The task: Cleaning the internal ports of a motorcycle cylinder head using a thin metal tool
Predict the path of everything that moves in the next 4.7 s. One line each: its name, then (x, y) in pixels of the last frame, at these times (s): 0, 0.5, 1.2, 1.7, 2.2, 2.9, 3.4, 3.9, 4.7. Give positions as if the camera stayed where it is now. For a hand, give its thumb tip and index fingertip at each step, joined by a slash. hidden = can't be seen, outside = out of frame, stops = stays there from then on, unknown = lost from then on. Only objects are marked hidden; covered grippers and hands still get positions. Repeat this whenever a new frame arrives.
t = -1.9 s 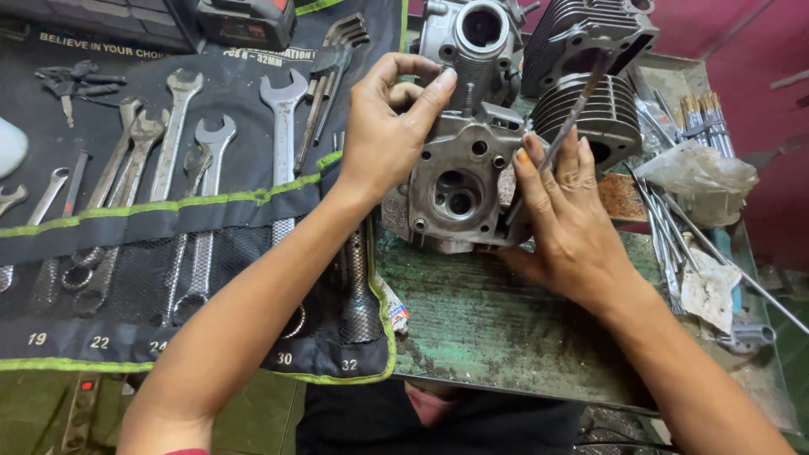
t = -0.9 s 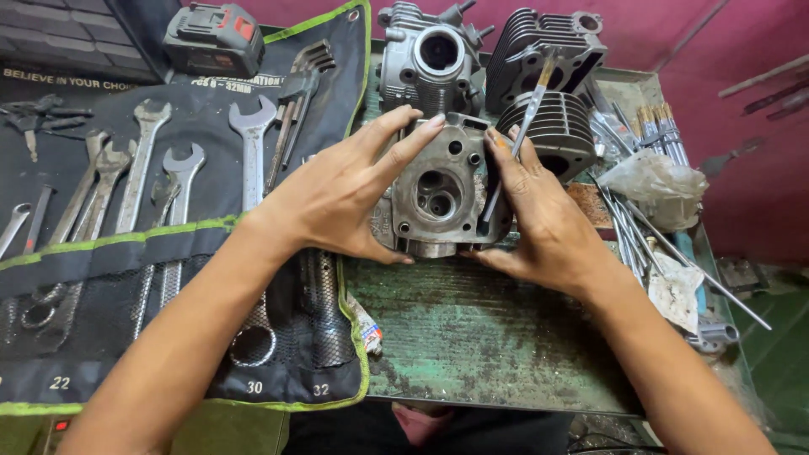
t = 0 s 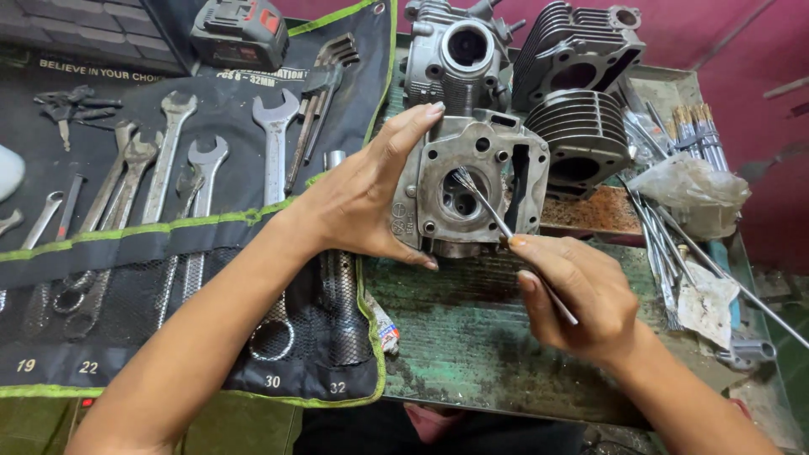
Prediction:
thin silver-handled brush: (516, 244) (508, 250) (524, 249) (531, 249) (527, 249) (522, 256) (533, 257) (530, 253) (522, 254)

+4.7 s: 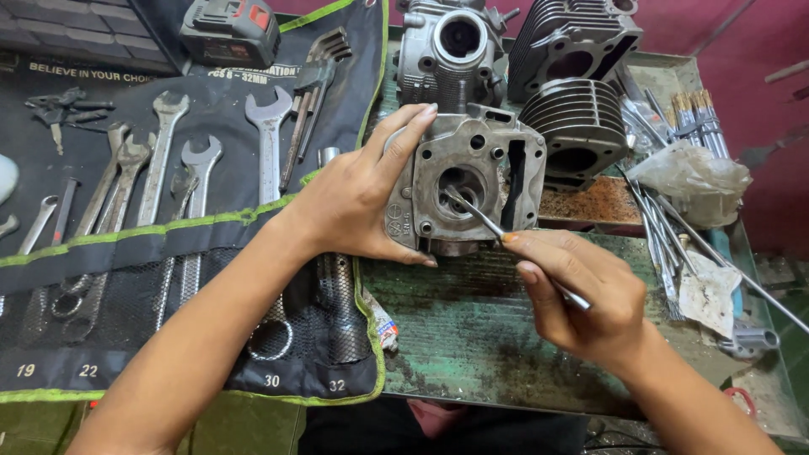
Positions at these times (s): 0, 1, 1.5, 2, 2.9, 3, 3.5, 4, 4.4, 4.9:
thin silver-handled brush: (517, 248) (519, 244) (511, 244) (519, 243) (525, 245) (531, 242) (526, 243) (536, 241) (531, 245) (535, 248)
right hand: (527, 268)/(514, 247) (533, 268)/(521, 241) (519, 273)/(507, 245) (525, 271)/(515, 242) (534, 259)/(528, 242) (539, 257)/(532, 237) (534, 263)/(528, 242) (546, 257)/(539, 235) (545, 260)/(533, 243) (545, 264)/(534, 246)

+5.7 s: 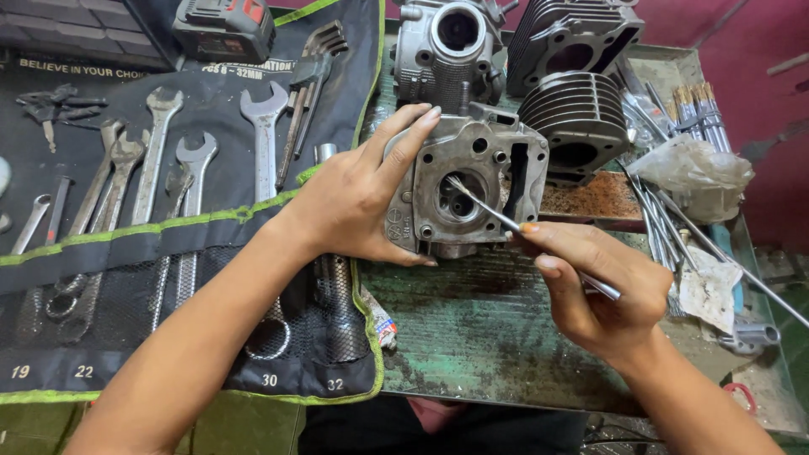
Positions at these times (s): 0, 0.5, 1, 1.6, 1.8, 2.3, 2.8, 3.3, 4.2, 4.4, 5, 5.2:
thin silver-handled brush: (532, 236) (536, 243) (534, 242) (526, 245) (519, 249) (532, 248) (528, 242) (538, 252) (516, 258) (523, 262) (538, 258) (526, 257)
right hand: (549, 260)/(535, 234) (549, 260)/(534, 238) (551, 260)/(531, 235) (539, 270)/(527, 240) (527, 273)/(518, 247) (541, 265)/(532, 243) (536, 264)/(527, 235) (544, 269)/(535, 248) (522, 290)/(510, 257) (527, 287)/(519, 261) (542, 259)/(536, 251) (529, 282)/(526, 249)

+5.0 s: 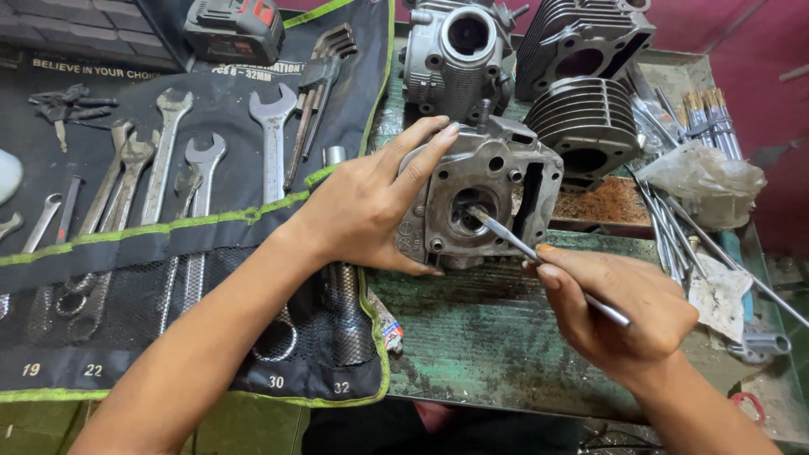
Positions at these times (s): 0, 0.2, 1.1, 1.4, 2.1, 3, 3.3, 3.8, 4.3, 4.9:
thin silver-handled brush: (547, 265) (536, 264) (531, 265) (543, 264) (546, 263) (537, 262) (542, 263) stops
right hand: (552, 266)/(546, 258) (539, 289)/(536, 256) (535, 287)/(525, 262) (551, 290)/(541, 258) (555, 284)/(543, 256) (548, 279)/(531, 256) (552, 283)/(541, 256) (552, 273)/(535, 254) (557, 271)/(541, 254) (552, 280)/(542, 255)

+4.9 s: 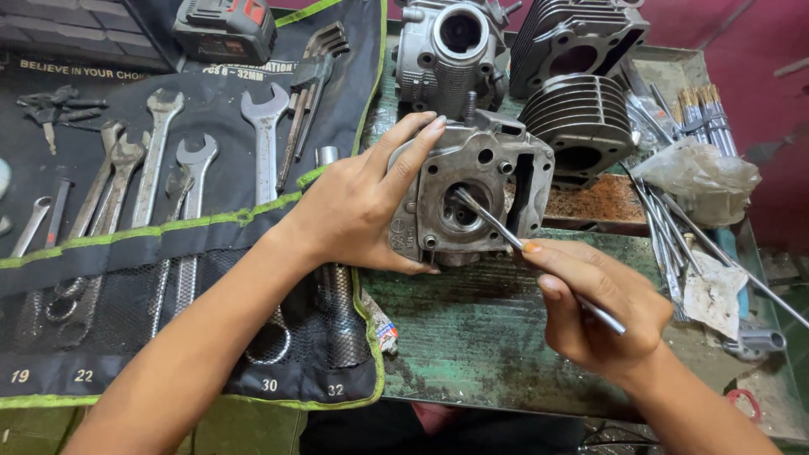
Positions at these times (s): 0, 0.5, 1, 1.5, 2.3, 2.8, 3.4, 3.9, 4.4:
right hand: (547, 281)/(537, 255) (536, 275)/(519, 254) (542, 276)/(530, 257) (539, 284)/(532, 255) (533, 288)/(526, 255) (534, 280)/(519, 252) (529, 289)/(523, 257) (532, 287)/(527, 253) (539, 280)/(525, 256)

